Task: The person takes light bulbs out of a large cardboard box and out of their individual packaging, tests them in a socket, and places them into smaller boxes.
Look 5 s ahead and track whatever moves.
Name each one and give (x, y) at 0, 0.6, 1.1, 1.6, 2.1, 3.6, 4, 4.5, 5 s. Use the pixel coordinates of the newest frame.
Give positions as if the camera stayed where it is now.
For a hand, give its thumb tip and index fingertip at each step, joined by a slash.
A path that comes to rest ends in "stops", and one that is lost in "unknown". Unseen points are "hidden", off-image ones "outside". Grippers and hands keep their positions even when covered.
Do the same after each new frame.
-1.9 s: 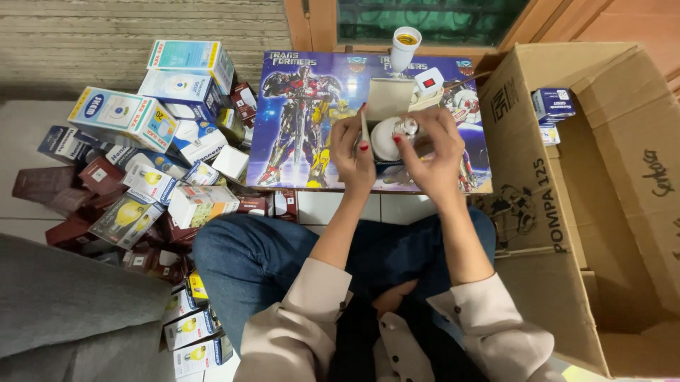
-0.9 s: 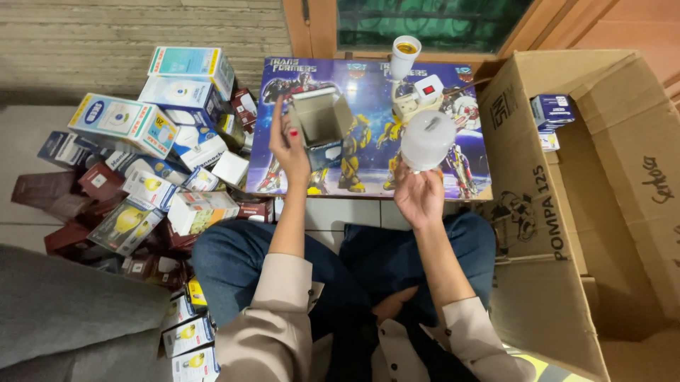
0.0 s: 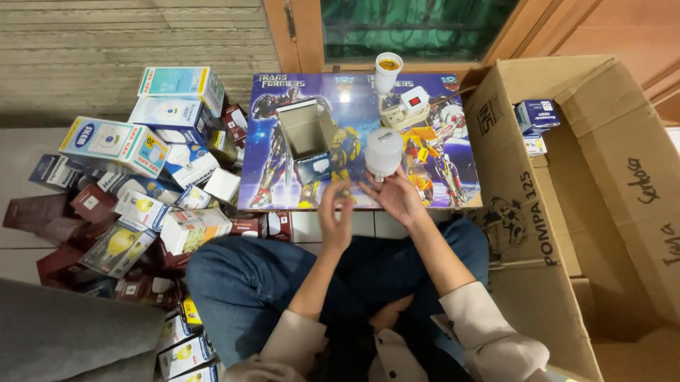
white LED light bulb: (384, 153) (380, 160) (389, 168) (389, 174) (542, 31) (372, 39) (373, 41) (379, 44) (372, 45)
white gooseneck test socket with switch and power strip: (387, 73) (387, 73) (387, 73) (387, 73) (387, 73) (359, 89) (354, 91) (358, 93) (358, 95)
left hand: (350, 196)/(348, 181) (394, 174)/(368, 145) (374, 168)/(375, 145) (393, 182)/(382, 155) (411, 131)/(363, 102) (392, 152)/(375, 114) (373, 103)/(348, 84) (375, 102)/(354, 83) (377, 99)/(356, 82)
right hand: (387, 178)/(389, 153) (394, 174)/(390, 151) (414, 156)/(387, 158) (396, 176)/(387, 163) (553, 40)/(548, 13) (376, 68)/(383, 2) (379, 76)/(377, 11) (385, 70)/(384, 7) (373, 64)/(380, 10)

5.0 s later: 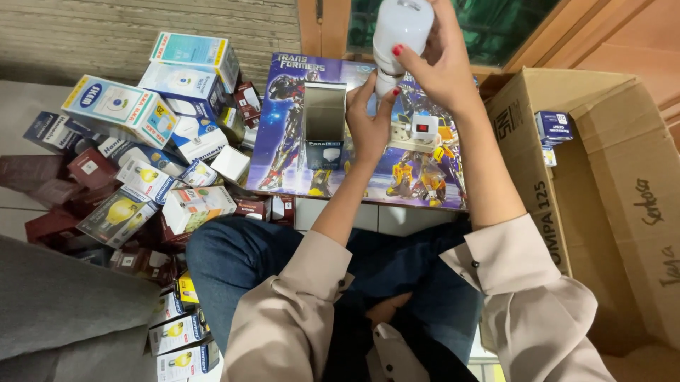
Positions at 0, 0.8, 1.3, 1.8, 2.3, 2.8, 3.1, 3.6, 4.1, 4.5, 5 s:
right hand: (400, 55)/outside (415, 50)/outside (409, 64)/outside (405, 66)/(416, 2) (389, 62)/outside (391, 63)/outside (395, 58)/outside (391, 57)/outside (389, 54)/outside (388, 62)/(442, 1) (384, 63)/outside

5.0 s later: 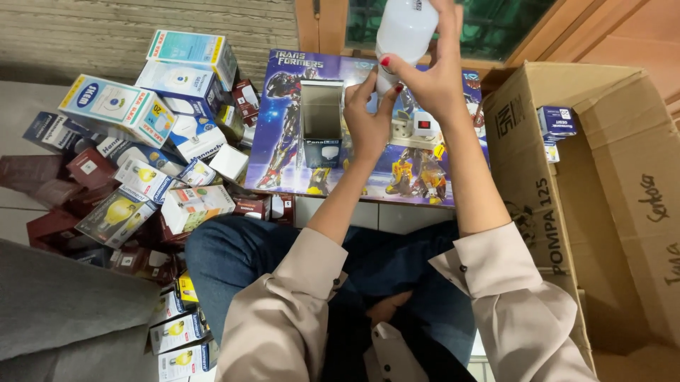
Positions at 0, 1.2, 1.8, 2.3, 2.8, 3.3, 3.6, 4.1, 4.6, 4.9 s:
left hand: (397, 91)/(380, 68) (396, 91)/(376, 67) (398, 90)/(377, 68) (399, 92)/(376, 71) (397, 91)/(373, 69) (398, 93)/(373, 74) (397, 93)/(372, 73) (397, 95)/(374, 75) (396, 94)/(370, 77) (396, 94)/(368, 77)
right hand: (386, 61)/outside (399, 88)/(457, 18) (415, 136)/(423, 127) stops

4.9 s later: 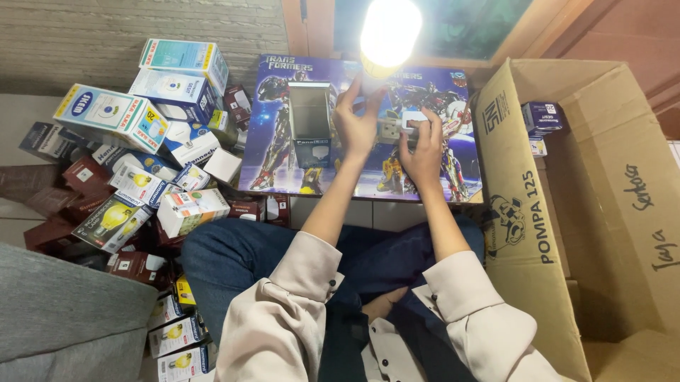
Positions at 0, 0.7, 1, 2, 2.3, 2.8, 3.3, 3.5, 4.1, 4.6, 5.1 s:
right hand: (403, 132)/(410, 125) (403, 131)/(411, 123) (403, 131)/(411, 125) (400, 87)/(439, 59) (360, 40)/(419, 19) (388, 67)/(441, 12) (396, 56)/(428, 24) (354, 69)/(418, 23) (366, 51)/(412, 25) (367, 54)/(416, 16) (375, 53)/(425, 8)

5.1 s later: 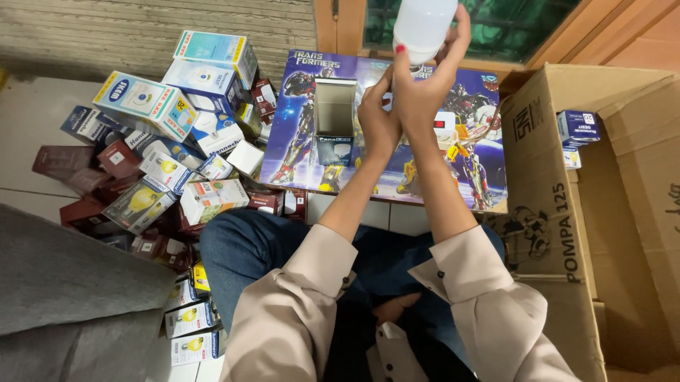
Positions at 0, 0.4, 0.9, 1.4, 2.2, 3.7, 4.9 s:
white LED light bulb: (424, 25) (421, 27) (428, 26) (479, 34) (404, 161) (403, 165) (403, 168)
left hand: (404, 98)/(397, 68) (403, 98)/(393, 70) (412, 90)/(393, 66) (423, 103)/(386, 65) (405, 173)/(393, 147) (381, 156)/(390, 158) (389, 171)/(396, 150)
right hand: (403, 54)/(459, 8) (390, 44)/(447, 5) (420, 43)/outside (519, 39)/outside (422, 166)/(417, 146) (425, 168)/(413, 158) (396, 190)/(410, 147)

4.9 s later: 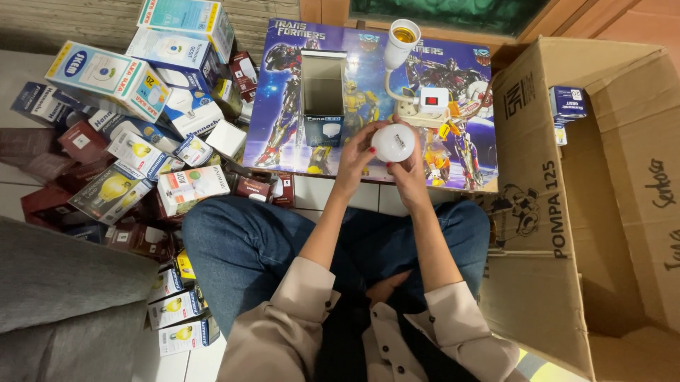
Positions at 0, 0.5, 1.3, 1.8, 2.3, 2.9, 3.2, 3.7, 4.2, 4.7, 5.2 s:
white LED light bulb: (393, 143) (390, 139) (401, 135) (408, 131) (495, 152) (429, 137) (432, 139) (419, 139) (414, 143) (407, 144) (413, 143)
dark blue bulb carton: (323, 99) (323, 99) (323, 99) (335, 93) (407, 138) (411, 158) (415, 161) (416, 155) (413, 154) (418, 150) (418, 148)
left hand: (379, 147)/(386, 124) (383, 149)/(376, 125) (328, 160)/(302, 158) (353, 112)/(332, 89) (424, 161)/(399, 128) (433, 157)/(407, 141) (427, 153)/(393, 122) (424, 156)/(396, 123) (427, 163)/(395, 133) (421, 168)/(399, 135) (413, 169)/(404, 151)
right hand: (386, 167)/(400, 121) (390, 161)/(400, 126) (396, 146)/(416, 121) (411, 140)/(418, 121) (501, 170)/(502, 144) (395, 155)/(457, 117) (404, 157)/(450, 123) (400, 158)/(432, 127) (402, 162)/(418, 132) (415, 157)/(414, 137) (414, 158)/(426, 132)

